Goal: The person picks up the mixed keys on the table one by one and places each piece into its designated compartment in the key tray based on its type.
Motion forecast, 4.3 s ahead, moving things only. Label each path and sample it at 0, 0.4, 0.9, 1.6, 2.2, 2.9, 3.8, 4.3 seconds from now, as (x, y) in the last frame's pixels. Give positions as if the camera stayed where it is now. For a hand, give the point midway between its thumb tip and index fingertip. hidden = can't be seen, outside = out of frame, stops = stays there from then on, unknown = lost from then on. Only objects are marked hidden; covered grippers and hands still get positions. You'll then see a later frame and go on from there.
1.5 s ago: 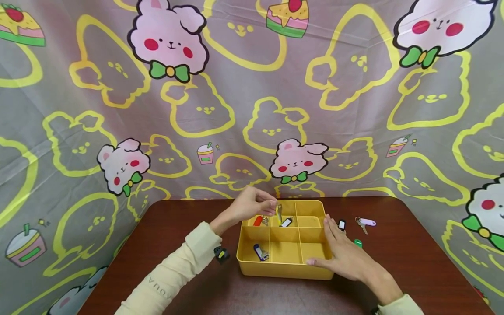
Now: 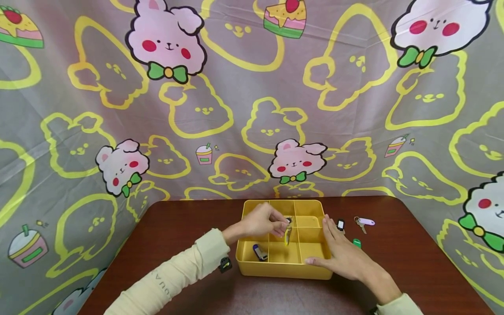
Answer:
key with yellow tag: (288, 234) (290, 250) stops
left hand: (287, 228) (286, 228) (280, 225) (273, 226) (268, 228) (259, 228) (256, 237) (255, 240)
right hand: (316, 238) (316, 239) (316, 239) (315, 239) (316, 238) (332, 230) (342, 237) (346, 244)

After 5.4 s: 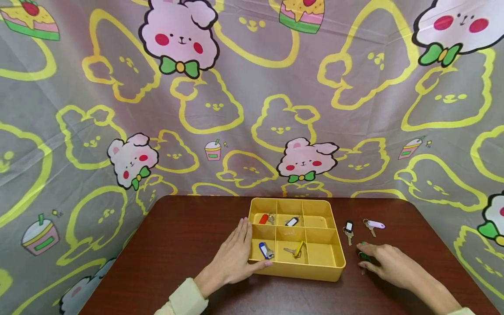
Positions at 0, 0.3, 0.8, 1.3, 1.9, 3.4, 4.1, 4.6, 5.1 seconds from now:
key with green tag: (364, 255) (363, 255) (365, 254) (365, 253) (366, 255) (355, 246) (354, 234) (344, 229) (340, 224)
right hand: (358, 259) (358, 258) (360, 259) (361, 261) (363, 264) (358, 242) (360, 227) (351, 220) (344, 216)

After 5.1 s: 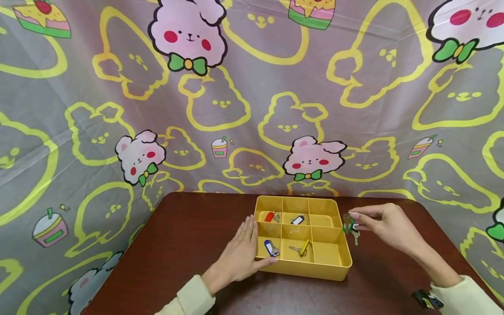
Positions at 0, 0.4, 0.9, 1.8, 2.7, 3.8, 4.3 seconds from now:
key with green tag: (347, 224) (342, 225) (331, 229) (326, 234) (320, 243) (322, 249) (322, 249)
right hand: (351, 216) (343, 216) (330, 223) (324, 227) (322, 234) (331, 224) (336, 218)

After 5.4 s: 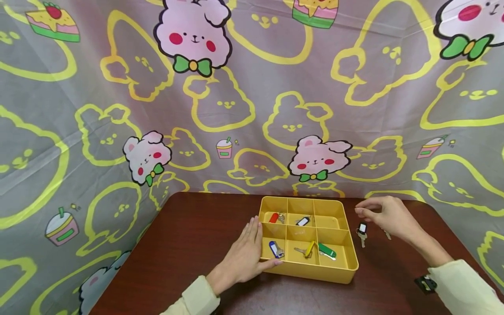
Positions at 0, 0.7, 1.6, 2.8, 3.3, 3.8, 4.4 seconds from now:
right hand: (355, 211) (357, 219) (354, 227) (358, 231) (357, 233) (357, 236) (361, 232)

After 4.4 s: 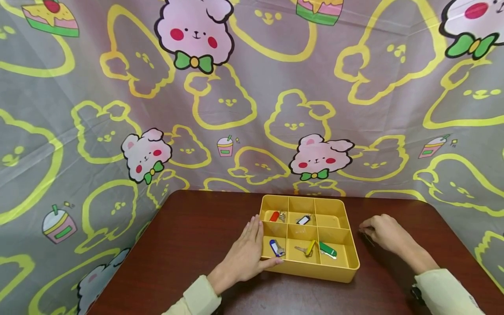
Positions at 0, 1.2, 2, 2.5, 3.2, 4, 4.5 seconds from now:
key with black tag: (365, 232) (362, 223) (360, 214) (358, 208) (350, 203) (335, 199) (329, 199)
right hand: (362, 232) (364, 216) (363, 207) (360, 203) (353, 196) (337, 191) (331, 191)

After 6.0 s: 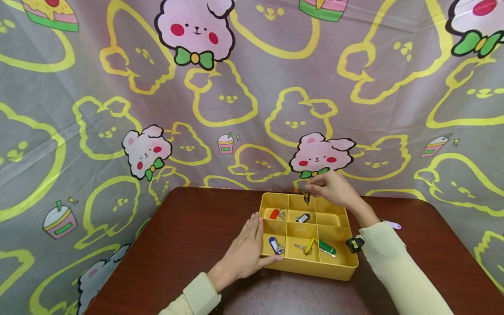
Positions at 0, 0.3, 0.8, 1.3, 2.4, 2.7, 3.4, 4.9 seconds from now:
key with black tag: (306, 197) (302, 197) (297, 199) (296, 202) (295, 217) stops
right hand: (307, 189) (302, 189) (296, 192) (296, 195) (296, 195) (298, 195) (308, 194) (337, 196)

